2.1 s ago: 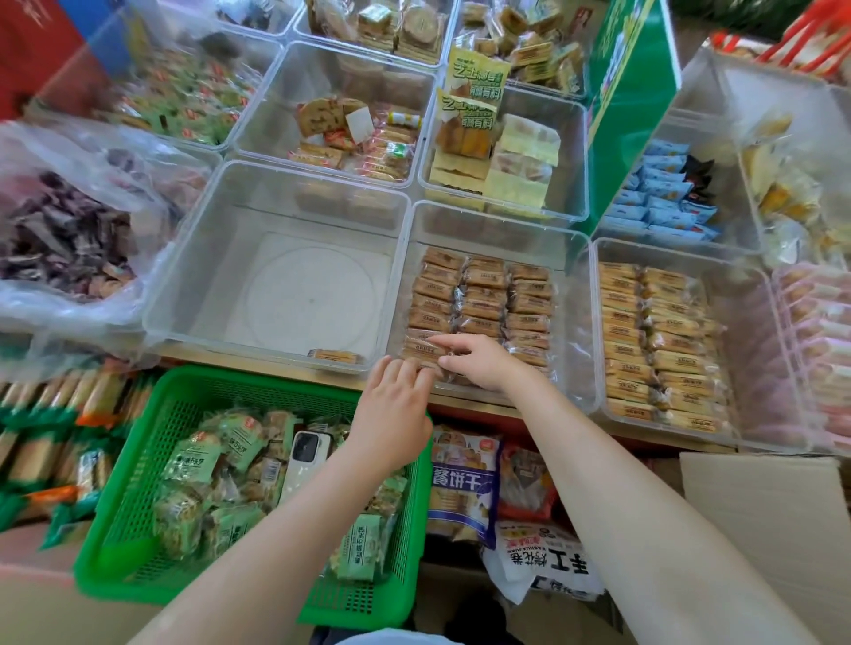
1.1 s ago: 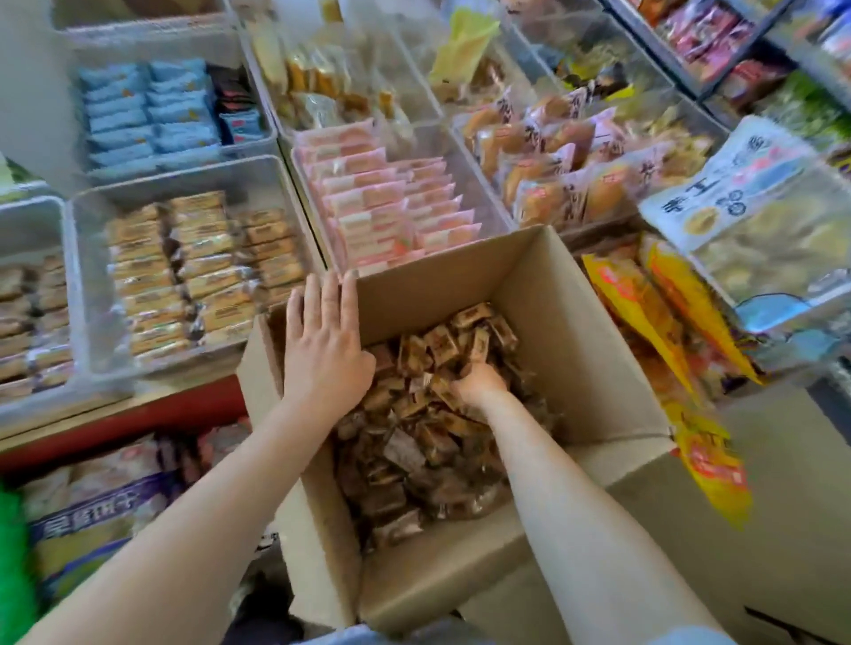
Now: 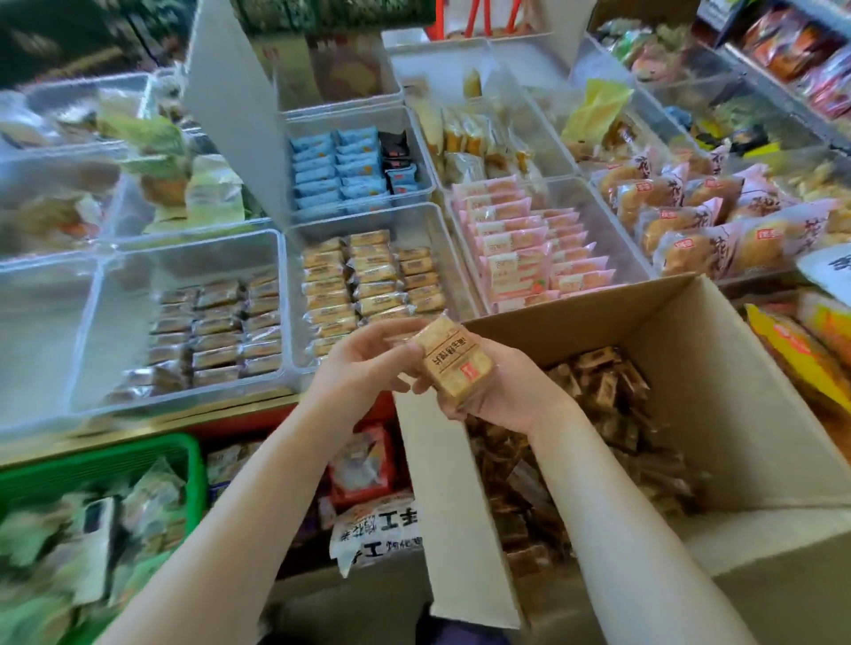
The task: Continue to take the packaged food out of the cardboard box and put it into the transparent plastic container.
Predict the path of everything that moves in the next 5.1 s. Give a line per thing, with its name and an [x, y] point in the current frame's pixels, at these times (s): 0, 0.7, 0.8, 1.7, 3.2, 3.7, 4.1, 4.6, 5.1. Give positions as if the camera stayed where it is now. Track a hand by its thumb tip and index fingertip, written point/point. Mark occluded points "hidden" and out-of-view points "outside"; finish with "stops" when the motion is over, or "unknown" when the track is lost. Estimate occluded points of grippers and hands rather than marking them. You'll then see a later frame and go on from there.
tan wrapped biscuit packet: [453, 359] outside [26, 386] [74, 406] stops
tan wrapped biscuit packet: hidden hidden hidden hidden [529, 343] [162, 371] outside [73, 392] [77, 388]
left hand: [409, 347]/[415, 329] outside outside [114, 387]/[125, 392] [504, 311]/[503, 293] [106, 373]/[116, 349] outside outside [129, 373]/[145, 364]
right hand: [441, 328]/[400, 349] outside/[10, 367] [24, 393]/[39, 382] [144, 331]/[143, 341] [523, 341]/[523, 331] [136, 369]/[140, 359] outside [79, 378]/[75, 388] [147, 330]/[133, 341]

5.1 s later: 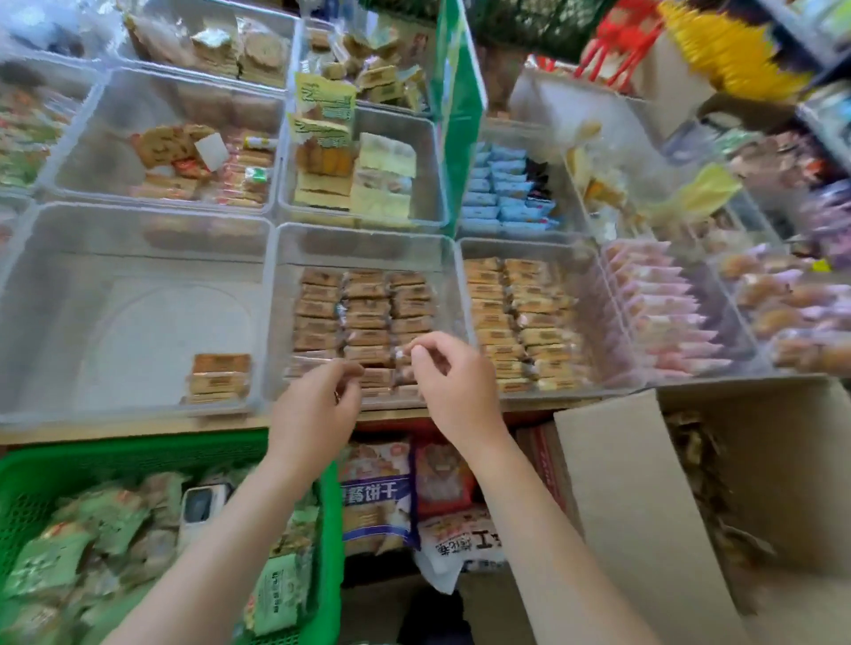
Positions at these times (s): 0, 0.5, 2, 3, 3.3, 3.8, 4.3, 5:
tan wrapped biscuit packet: hidden hidden [502, 375] [215, 346] stops
left hand: [373, 380]/[380, 371] [695, 412]/[692, 367] [489, 363]/[485, 339] [103, 398]/[126, 403] [245, 364]/[257, 366] [693, 431]/[641, 378] [648, 417]/[633, 375] [643, 419]/[619, 373]
right hand: [437, 348]/[423, 357] [701, 426]/[688, 426] [543, 365]/[480, 382] [225, 329]/[219, 332] [329, 322]/[317, 324] [724, 426]/[706, 423] [641, 477]/[630, 471] [620, 484]/[613, 477]

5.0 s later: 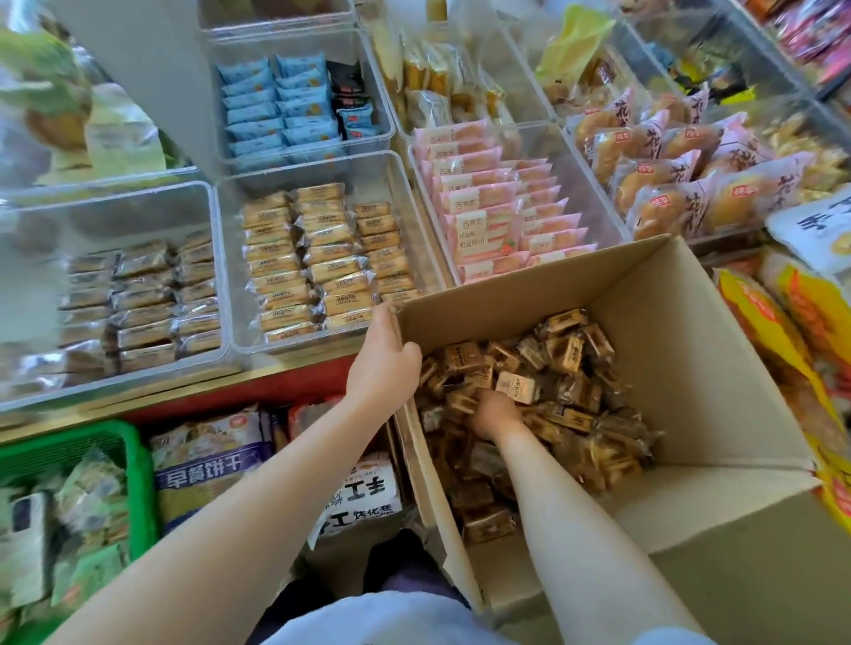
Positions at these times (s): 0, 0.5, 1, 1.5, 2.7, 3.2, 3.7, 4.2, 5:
tan wrapped biscuit packet: hidden [366, 315] outside outside hidden hidden hidden outside outside
tan wrapped biscuit packet: hidden hidden hidden hidden hidden hidden [459, 322] [126, 345] outside
left hand: [404, 341]/[381, 293] [312, 294]/[311, 278] outside outside [428, 373]/[403, 305] [417, 373]/[400, 303] [400, 329]/[385, 311] [13, 362]/[33, 334] outside
right hand: [467, 411]/[467, 404] [364, 273]/[324, 305] outside outside [461, 383]/[470, 375] [462, 399]/[462, 384] [461, 296]/[445, 301] [58, 339]/[66, 332] outside

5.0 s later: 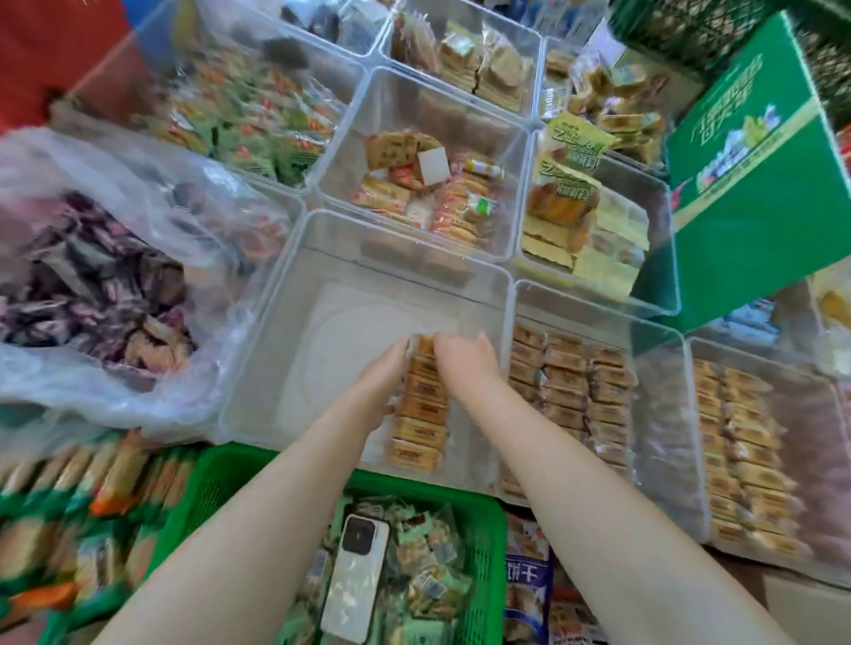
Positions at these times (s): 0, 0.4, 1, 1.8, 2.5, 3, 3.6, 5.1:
brown wrapped biscuit packet: hidden hidden hidden hidden outside [613, 508] [554, 403] hidden
left hand: [414, 339]/[425, 358] [419, 337]/[435, 357] outside outside outside [592, 500]/[571, 491] [510, 449]/[491, 396] outside
right hand: [450, 350]/[443, 343] [480, 340]/[465, 328] outside [787, 584]/[760, 579] outside [635, 502]/[589, 491] [564, 419]/[559, 392] [815, 628]/[797, 622]

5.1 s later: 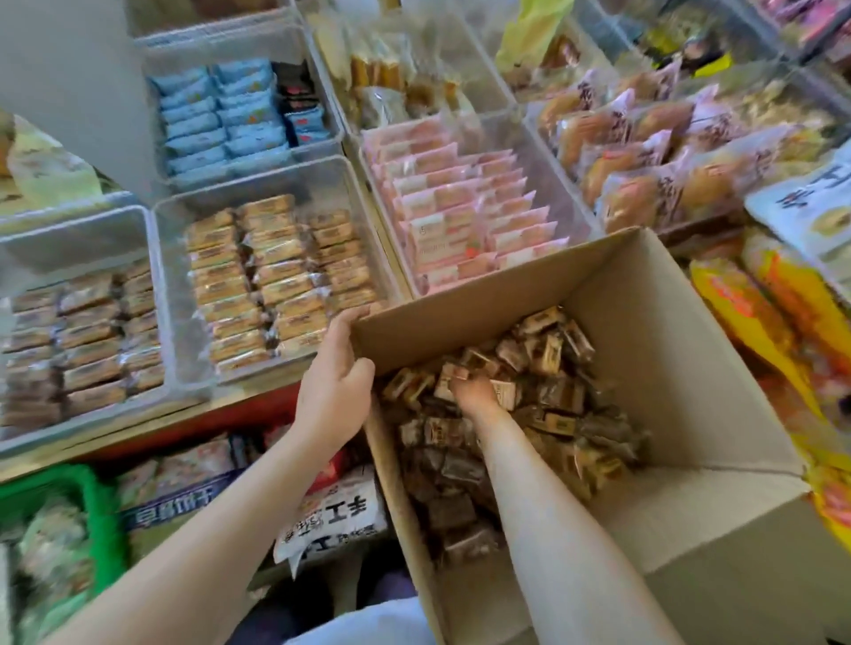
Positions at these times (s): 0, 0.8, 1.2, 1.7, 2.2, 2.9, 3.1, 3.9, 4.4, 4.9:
tan wrapped biscuit packet: hidden [412, 380] [343, 363] [58, 404] outside outside stops
left hand: [363, 359]/[369, 309] [363, 351]/[368, 308] [250, 347]/[278, 334] outside outside outside outside [446, 346]/[436, 276] [449, 326]/[444, 276] [460, 270]/[463, 260]
right hand: [453, 381]/[465, 382] [406, 376]/[402, 372] [307, 343]/[267, 373] outside outside outside outside [520, 355]/[512, 358] [496, 398]/[503, 378] [478, 315]/[465, 326]

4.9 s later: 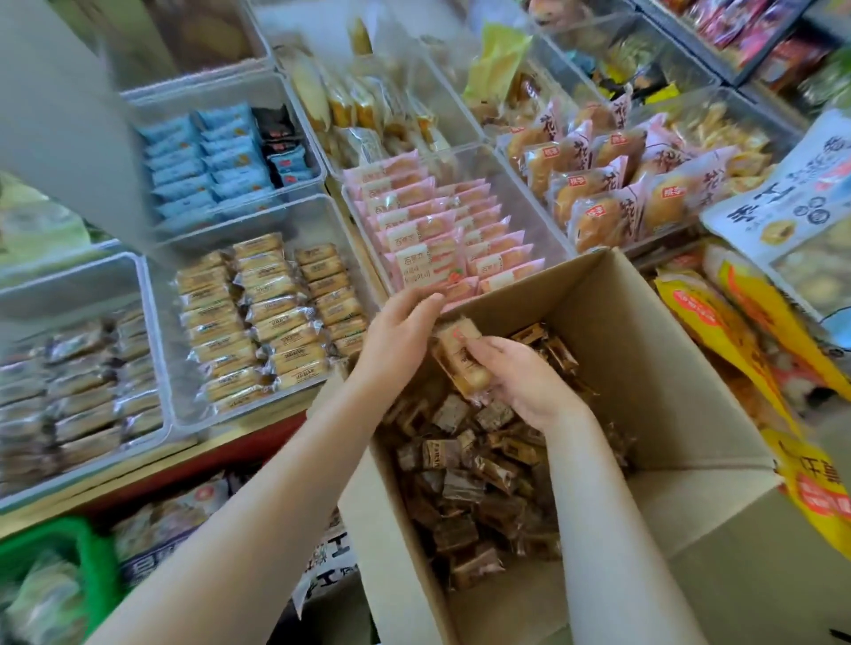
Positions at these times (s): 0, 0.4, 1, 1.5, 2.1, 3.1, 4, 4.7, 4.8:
tan wrapped biscuit packet: [461, 356] outside outside outside outside hidden hidden hidden outside
tan wrapped biscuit packet: hidden hidden hidden hidden hidden hidden hidden [147, 419] [5, 486]
left hand: [447, 300]/[449, 290] [160, 369]/[150, 337] outside outside outside [126, 406]/[148, 408] [470, 372]/[469, 312] [143, 421]/[146, 378] [1, 498]/[20, 435]
right hand: [467, 340]/[455, 350] [190, 352]/[185, 367] outside outside outside [250, 390]/[230, 390] [528, 375]/[527, 368] [185, 409]/[164, 365] [55, 464]/[20, 408]

